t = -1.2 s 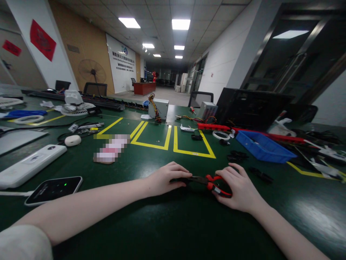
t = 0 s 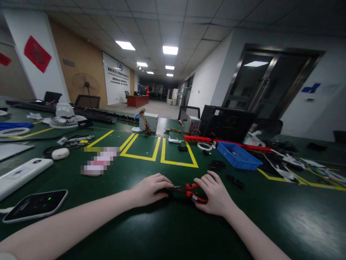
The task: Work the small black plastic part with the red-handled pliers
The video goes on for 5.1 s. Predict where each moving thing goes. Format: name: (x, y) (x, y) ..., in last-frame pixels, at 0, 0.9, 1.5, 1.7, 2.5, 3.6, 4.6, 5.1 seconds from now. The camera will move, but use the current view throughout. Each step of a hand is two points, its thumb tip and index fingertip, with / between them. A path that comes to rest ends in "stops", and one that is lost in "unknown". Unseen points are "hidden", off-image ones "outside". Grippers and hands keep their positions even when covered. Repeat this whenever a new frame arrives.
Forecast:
red-handled needle-nose pliers: (189, 191) (191, 184) (193, 183) (197, 183) (199, 187) (200, 187) (199, 188) (198, 189)
small black plastic part: (163, 191) (170, 184) (172, 187) (171, 189) (173, 193) (174, 192) stops
left hand: (166, 196)/(175, 188) (174, 186)/(180, 180) (174, 191)/(179, 183) (175, 192)/(177, 186) (178, 199)/(180, 191) (180, 197)/(181, 190) (177, 198)/(183, 189) (177, 195)/(183, 186)
right hand: (195, 199)/(193, 182) (197, 190)/(197, 177) (200, 187)/(196, 177) (208, 186)/(200, 175) (197, 187)/(203, 181) (206, 181)/(203, 181) (202, 181)/(201, 184) (201, 180)/(201, 186)

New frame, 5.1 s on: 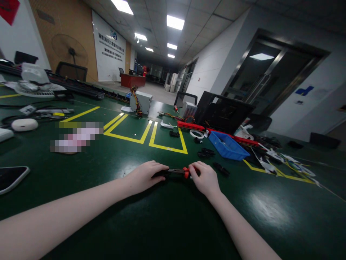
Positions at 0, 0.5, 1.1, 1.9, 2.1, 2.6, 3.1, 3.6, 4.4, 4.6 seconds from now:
right hand: (190, 165)/(189, 170) (183, 176)/(187, 166) (188, 175)/(189, 170) stops

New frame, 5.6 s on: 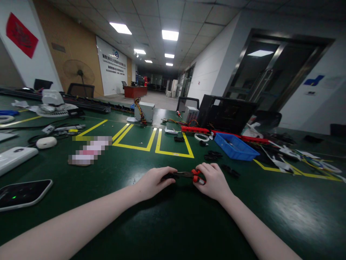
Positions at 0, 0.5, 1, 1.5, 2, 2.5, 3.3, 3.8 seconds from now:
left hand: (173, 180)/(179, 172) (174, 181)/(178, 171) (174, 181)/(179, 172) (174, 181)/(178, 172) (173, 182)/(177, 172) (174, 180)/(177, 173) (171, 186)/(176, 174) (194, 180)/(197, 172)
right hand: (195, 178)/(196, 173) (197, 175)/(197, 167) (195, 177)/(196, 172) (196, 176)/(197, 170) (194, 176)/(195, 170) (193, 176)/(195, 171) (195, 174)/(196, 167) (196, 176)/(194, 163)

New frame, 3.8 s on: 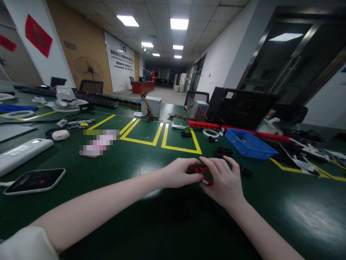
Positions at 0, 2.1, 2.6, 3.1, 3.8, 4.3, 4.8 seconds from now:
red-handled needle-nose pliers: (201, 173) (196, 135) (193, 145) (191, 154) (194, 159) (202, 167) (207, 169)
left hand: (202, 177)/(206, 169) (199, 135)/(199, 131) (198, 132)/(204, 137) (192, 166)/(197, 159) (196, 173)/(198, 160) unknown

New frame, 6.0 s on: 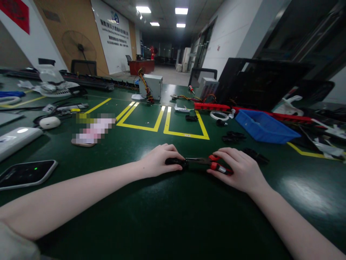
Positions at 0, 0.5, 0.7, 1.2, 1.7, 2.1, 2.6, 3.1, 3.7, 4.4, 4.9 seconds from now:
red-handled needle-nose pliers: (213, 162) (211, 163) (211, 164) (210, 164) (213, 162) (216, 163) (211, 162) (217, 159) (211, 159) (203, 158) (203, 159)
right hand: (209, 169)/(213, 155) (208, 170)/(212, 157) (208, 170)/(211, 157) (208, 170)/(211, 157) (210, 167)/(212, 153) (219, 165)/(215, 155) (214, 167)/(211, 156) (219, 162)/(215, 155) (205, 159)/(207, 156) (206, 149)/(202, 154) (203, 152)/(202, 156)

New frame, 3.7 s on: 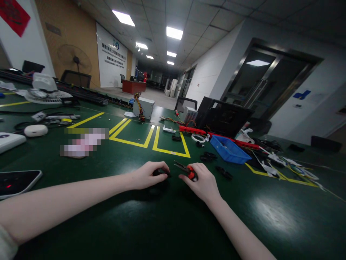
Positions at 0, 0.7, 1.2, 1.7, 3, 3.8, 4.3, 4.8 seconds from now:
left hand: (167, 176)/(171, 173) (170, 181)/(168, 173) (169, 179)/(168, 172) (170, 178)/(172, 170) (175, 199)/(178, 192) unknown
right hand: (186, 172)/(187, 170) (186, 164)/(183, 168) (184, 166)/(183, 170) (178, 170)/(185, 174) (190, 163)/(189, 168) (187, 164)/(187, 169) (188, 164)/(187, 169) (185, 166)/(186, 171)

